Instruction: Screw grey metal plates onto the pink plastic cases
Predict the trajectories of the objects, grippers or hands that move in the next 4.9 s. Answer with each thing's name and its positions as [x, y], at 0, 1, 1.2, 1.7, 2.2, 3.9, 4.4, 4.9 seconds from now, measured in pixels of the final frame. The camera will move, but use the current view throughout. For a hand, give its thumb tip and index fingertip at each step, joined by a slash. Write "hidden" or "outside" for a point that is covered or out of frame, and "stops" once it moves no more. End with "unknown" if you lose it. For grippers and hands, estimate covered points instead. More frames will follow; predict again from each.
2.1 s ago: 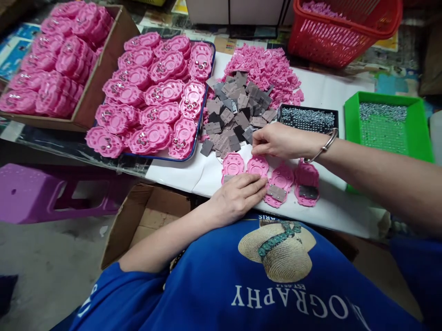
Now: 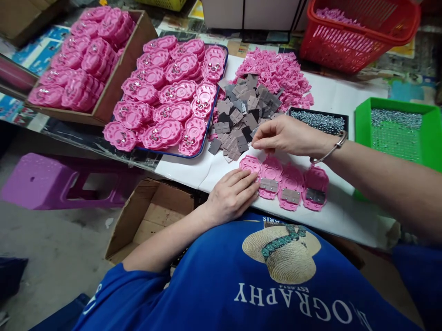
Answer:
small pink plastic clip: hidden hidden hidden hidden hidden [309, 98] [353, 81] [336, 157]
left hand: [257, 196]/[261, 185] [256, 195]/[261, 185] [256, 196]/[261, 185] [255, 195]/[261, 185] [256, 196]/[262, 185] [299, 79]/[304, 81] [320, 70]/[317, 72] [337, 166]/[331, 159]
right hand: [252, 147]/[255, 150] [243, 154]/[249, 155] [243, 151]/[252, 154] [243, 152]/[247, 151] [257, 129]/[264, 134] [308, 102]/[310, 96] [351, 76]/[345, 83] [342, 157]/[334, 155]

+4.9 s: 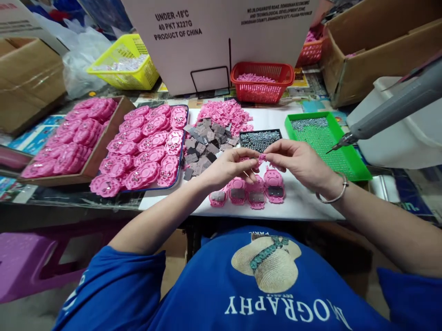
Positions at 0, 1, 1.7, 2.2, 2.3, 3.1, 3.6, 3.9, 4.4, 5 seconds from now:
small pink plastic clip: [262, 158] [268, 173] [274, 178] [274, 176] [273, 176] [272, 175] [270, 174] [271, 172] hidden hidden
left hand: [262, 164]/[263, 160] [274, 177]/[265, 175] [274, 182]/[271, 182] [267, 199]/[271, 204] [267, 199]/[271, 204] [267, 200]/[271, 203] [267, 200]/[271, 204] [268, 193]/[277, 194] [271, 180]/[274, 179] [273, 178]/[270, 182]
right hand: [263, 157]/[264, 157] [282, 171]/[275, 167] [283, 184]/[272, 179] [275, 174]/[275, 177] [274, 173]/[274, 176] [273, 175]/[273, 177] [271, 172]/[272, 173] [279, 161]/[273, 171] [270, 173]/[268, 155] [270, 178]/[265, 164]

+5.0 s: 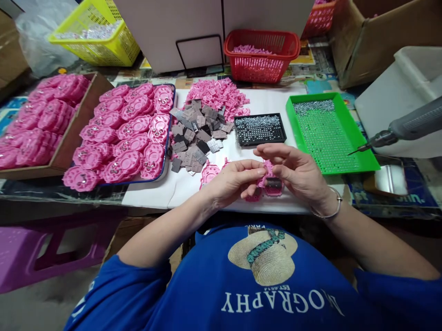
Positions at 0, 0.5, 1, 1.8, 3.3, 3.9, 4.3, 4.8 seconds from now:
small pink plastic clip: [268, 167] [263, 164] [257, 167] [249, 170] hidden hidden hidden hidden
left hand: [272, 170]/[267, 174] [265, 165]/[257, 167] [265, 169]/[256, 172] [240, 195]/[250, 191] [236, 171]/[231, 166] [233, 171]/[236, 160] [235, 171]/[239, 153] [235, 175]/[236, 153]
right hand: [268, 170]/[262, 153] [265, 168]/[265, 154] [262, 173]/[257, 166] [254, 171]/[251, 168] [237, 182]/[237, 170] [241, 170]/[235, 158] [239, 175]/[237, 173] [239, 172]/[237, 170]

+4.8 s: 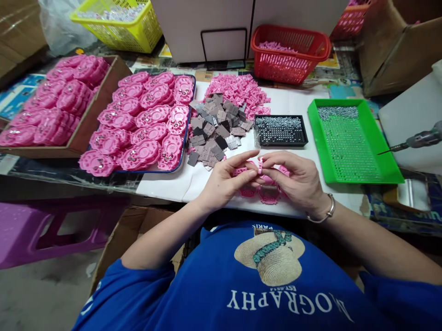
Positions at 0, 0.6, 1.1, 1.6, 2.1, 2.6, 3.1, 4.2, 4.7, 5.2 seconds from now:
small pink plastic clip: [260, 166] [261, 167] [260, 162] [246, 163] [246, 165] [247, 166] hidden hidden hidden hidden
left hand: [262, 174]/[260, 152] [262, 167]/[253, 173] [242, 177]/[248, 169] [236, 189]/[249, 179] [238, 190]/[250, 180] [239, 188]/[252, 180] [219, 146]/[240, 153] [233, 175]/[232, 156] [228, 187]/[228, 176] [223, 174]/[227, 174]
right hand: [264, 172]/[262, 170] [268, 169]/[263, 155] [266, 166]/[262, 160] [249, 166]/[251, 165] [247, 166]/[252, 168] [248, 166]/[255, 169] [239, 177]/[231, 167] [235, 180]/[227, 170] [236, 170]/[238, 166] [227, 175]/[230, 170]

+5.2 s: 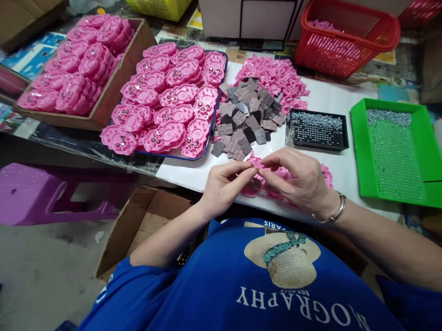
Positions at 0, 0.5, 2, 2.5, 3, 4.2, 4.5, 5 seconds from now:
left hand: [257, 170]/[259, 170] [259, 175]/[256, 187] [258, 196]/[260, 182] [259, 195]/[261, 182] [258, 195]/[261, 182] [259, 195]/[262, 183] [259, 196]/[263, 183] [268, 196]/[279, 189]
right hand: [260, 172]/[263, 167] [267, 186]/[256, 174] [256, 165]/[260, 171] [256, 164]/[261, 168] [253, 164]/[259, 171] [251, 164]/[257, 169] [252, 164]/[254, 166] unknown

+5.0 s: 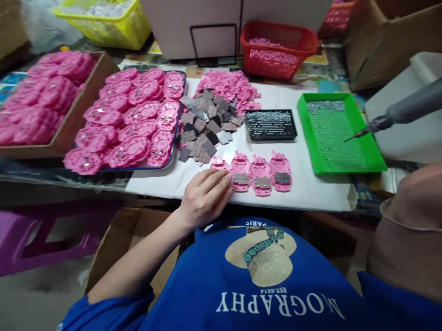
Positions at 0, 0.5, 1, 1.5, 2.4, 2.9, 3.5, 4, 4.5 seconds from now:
grey electric screwdriver: [412, 107] [440, 94] outside [381, 46] [386, 79] [366, 96] [371, 87] [368, 51] [363, 54]
left hand: [232, 189]/[238, 180] [292, 193]/[288, 171] stops

